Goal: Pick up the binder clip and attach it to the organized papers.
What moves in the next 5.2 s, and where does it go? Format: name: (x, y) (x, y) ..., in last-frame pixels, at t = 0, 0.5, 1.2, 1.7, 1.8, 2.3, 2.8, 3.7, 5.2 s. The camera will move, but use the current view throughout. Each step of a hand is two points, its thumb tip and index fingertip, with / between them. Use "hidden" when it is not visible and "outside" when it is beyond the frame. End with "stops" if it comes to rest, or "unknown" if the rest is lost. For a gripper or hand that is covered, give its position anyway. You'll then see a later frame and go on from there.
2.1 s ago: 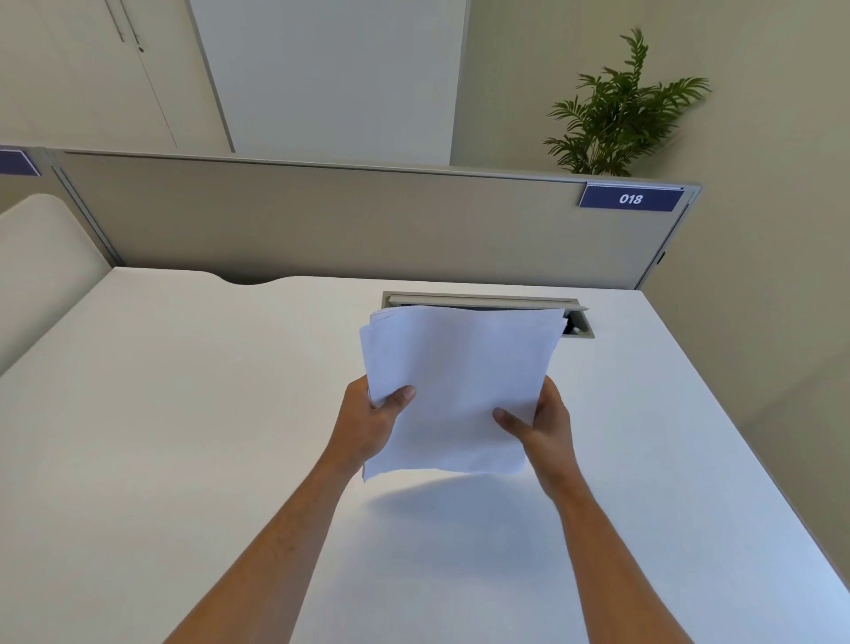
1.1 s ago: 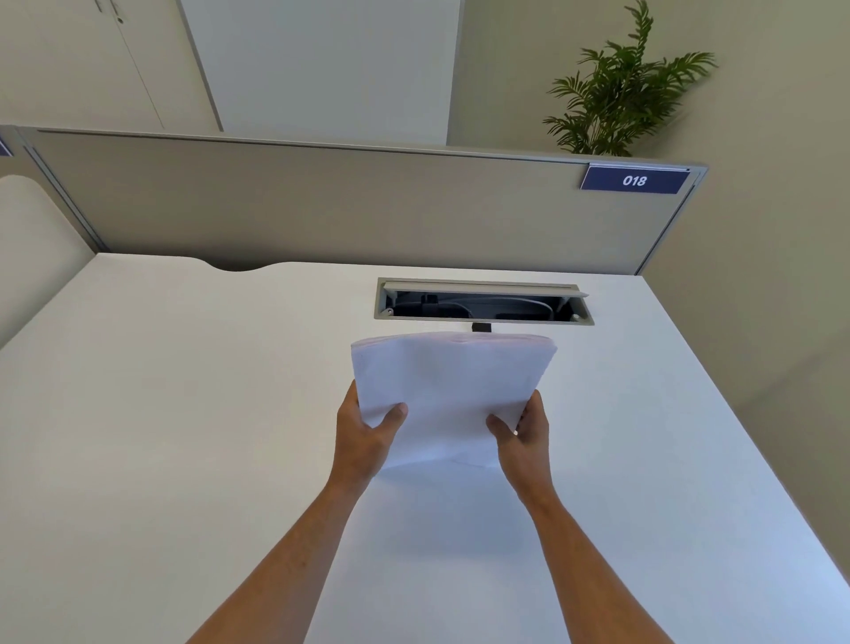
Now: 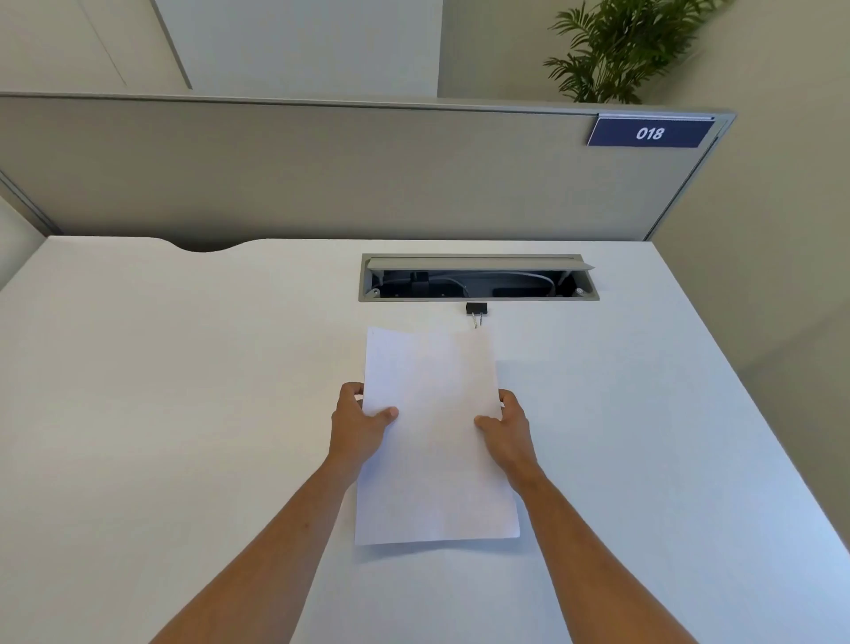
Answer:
black binder clip: (477, 309) (477, 309) (477, 309) (477, 309) (475, 307) (459, 308) (446, 383) (428, 451) (411, 426)
left hand: (394, 407)/(369, 391) (401, 419)/(397, 383) (445, 420)/(436, 394) (444, 418)/(436, 388) (444, 418)/(436, 389) (444, 417)/(436, 389) (428, 403)/(420, 381) (433, 426)/(432, 427) (390, 414)/(395, 392)
right hand: (483, 423)/(483, 398) (488, 429)/(487, 402) (485, 405)/(497, 374) (459, 330)/(471, 319) (461, 329)/(473, 319) (472, 329)/(465, 322) (480, 387)/(477, 380) (447, 418)/(438, 411) (436, 422)/(434, 418)

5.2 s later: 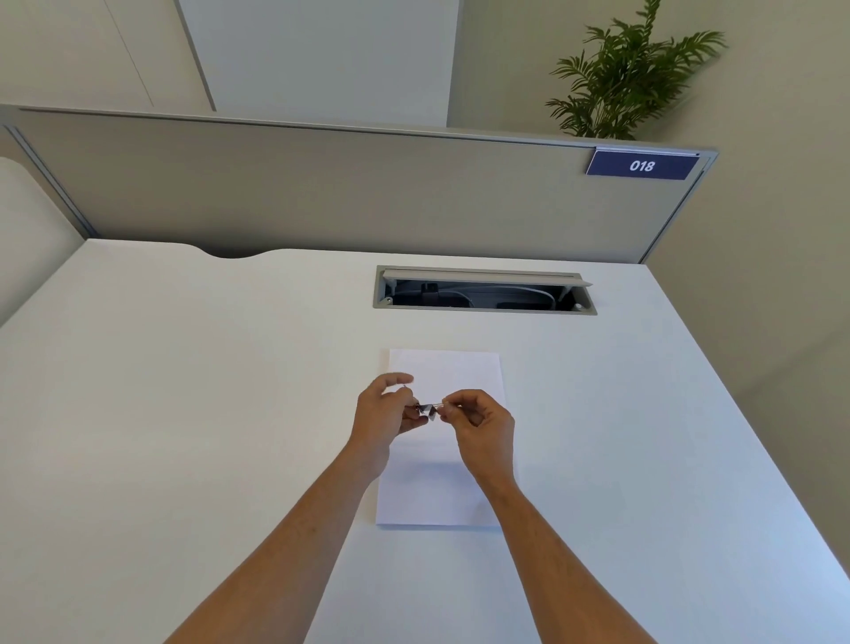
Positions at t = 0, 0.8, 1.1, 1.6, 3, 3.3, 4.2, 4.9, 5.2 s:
black binder clip: (426, 410) (438, 399) (439, 395) (431, 396) (475, 410) (474, 418) stops
left hand: (406, 401)/(411, 382) (414, 385)/(409, 400) (433, 392)/(429, 410) (424, 405)/(423, 393) (417, 428)/(409, 411) (416, 430)/(403, 407) (422, 408)/(383, 405) (436, 389)/(416, 393) (432, 401)/(422, 390)
right hand: (448, 410)/(446, 405) (436, 409)/(434, 399) (436, 403)/(432, 398) (427, 404)/(427, 393) (483, 419)/(490, 407) (479, 428)/(489, 414) stops

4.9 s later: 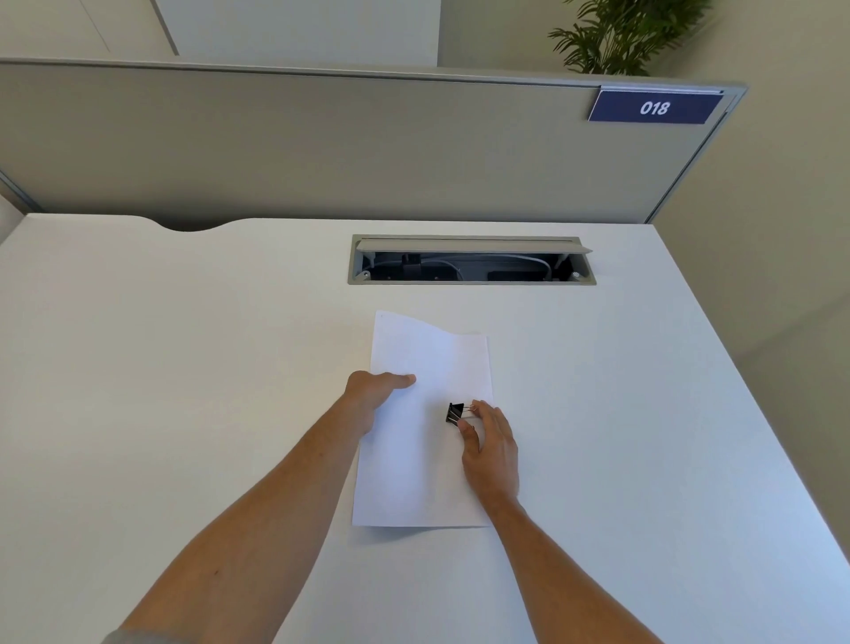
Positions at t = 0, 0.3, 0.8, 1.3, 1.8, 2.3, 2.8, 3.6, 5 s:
stack of white papers: (425, 417) (425, 417) (425, 413) (422, 358) (423, 376) (421, 381) (416, 382) stops
black binder clip: (456, 413) (455, 413) (476, 391) (481, 361) (481, 380) (487, 373) (388, 273) (348, 298) (335, 307)
left hand: (413, 379)/(393, 382) (409, 392)/(399, 378) (404, 385)/(396, 355) (382, 348)/(369, 325) (388, 341)/(361, 301) (387, 333)/(376, 313) (385, 331)/(374, 308) (383, 328)/(376, 308) (378, 328)/(376, 313)
right hand: (466, 421)/(473, 406) (466, 421)/(473, 406) (483, 397)/(476, 388) (494, 366)/(493, 339) (491, 387)/(494, 355) (499, 381)/(512, 349) (397, 302)/(412, 246) (325, 283)/(327, 251) (315, 342)/(297, 234)

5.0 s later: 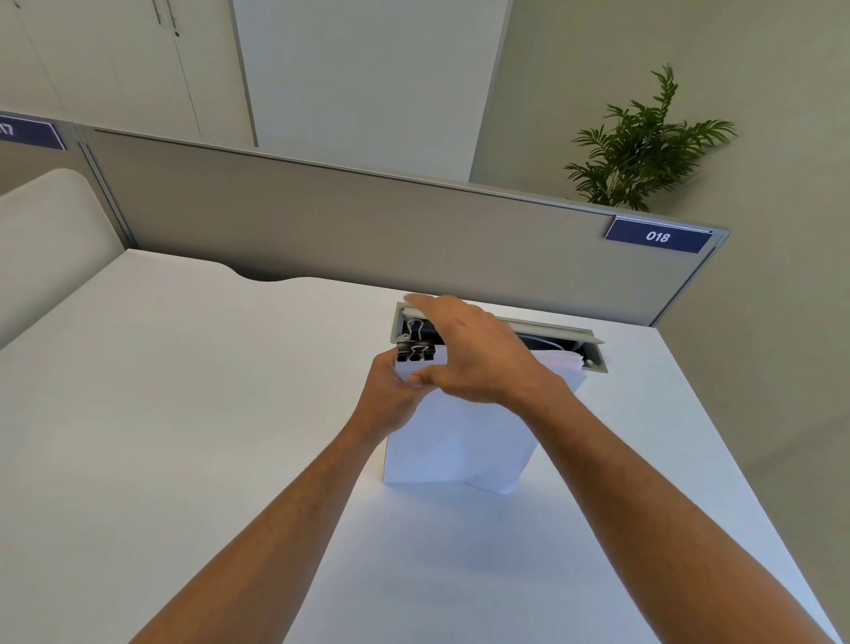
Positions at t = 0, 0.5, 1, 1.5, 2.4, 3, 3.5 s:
stack of white papers: (467, 422) (472, 423) (469, 435) (447, 427) (340, 340) (342, 333) (342, 329)
black binder clip: (416, 351) (412, 353) (403, 335) (407, 315) (314, 265) (324, 270) (323, 271)
left hand: (449, 371)/(445, 360) (440, 391)/(438, 373) (435, 381)/(432, 361) (418, 422)/(403, 390) (311, 340)/(298, 322) (316, 329)/(301, 310) (333, 343)/(316, 335)
right hand: (408, 372)/(407, 292) (544, 386)/(624, 337) (511, 439)/(513, 421) (491, 427)/(495, 411) (373, 335)/(385, 332) (374, 330)/(387, 318) (353, 348)/(363, 344)

